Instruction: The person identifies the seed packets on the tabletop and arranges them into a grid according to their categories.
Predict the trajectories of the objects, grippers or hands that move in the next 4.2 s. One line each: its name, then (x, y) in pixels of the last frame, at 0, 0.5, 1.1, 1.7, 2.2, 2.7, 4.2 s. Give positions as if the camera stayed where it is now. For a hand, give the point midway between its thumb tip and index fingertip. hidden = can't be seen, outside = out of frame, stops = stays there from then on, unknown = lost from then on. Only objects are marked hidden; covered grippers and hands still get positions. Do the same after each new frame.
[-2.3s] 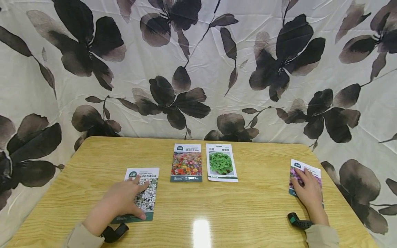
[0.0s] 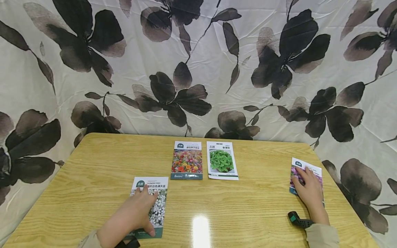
white flower seed packet: (147, 206) (149, 209) (151, 213) (160, 216) (167, 218) (175, 218) (179, 216)
left hand: (152, 211) (153, 214) (155, 218) (164, 223) (171, 224) (180, 224) (185, 224)

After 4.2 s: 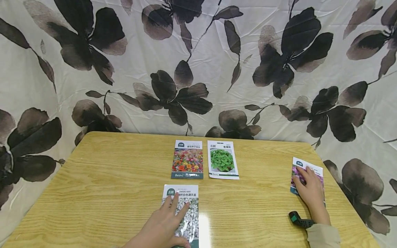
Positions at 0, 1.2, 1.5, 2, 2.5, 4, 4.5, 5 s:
purple flower seed packet: (308, 179) (308, 179) (308, 179) (308, 179) (308, 179) (297, 183) (294, 186) (292, 188)
left hand: (185, 223) (191, 218) stops

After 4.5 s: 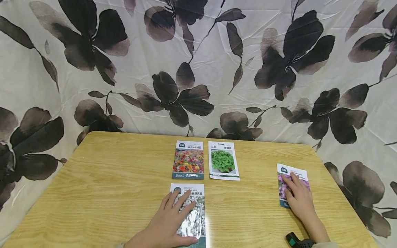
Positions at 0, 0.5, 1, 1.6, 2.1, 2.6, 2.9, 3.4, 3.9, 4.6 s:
purple flower seed packet: (295, 187) (293, 189) (291, 193) (289, 195) (287, 197) (284, 198) (282, 200) (280, 201) (276, 203) (271, 206)
right hand: (277, 181) (273, 184) (271, 188) (268, 192) (267, 195) (264, 195) (264, 194) (262, 195) (257, 197) (251, 200)

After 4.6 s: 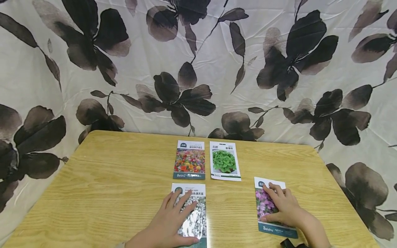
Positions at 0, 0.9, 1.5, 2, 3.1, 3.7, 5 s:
purple flower seed packet: (274, 207) (269, 210) (267, 212) (265, 214) (259, 217) (254, 217) (242, 218)
right hand: (254, 201) (249, 204) (247, 207) (244, 208) (238, 212) (234, 212) (221, 212)

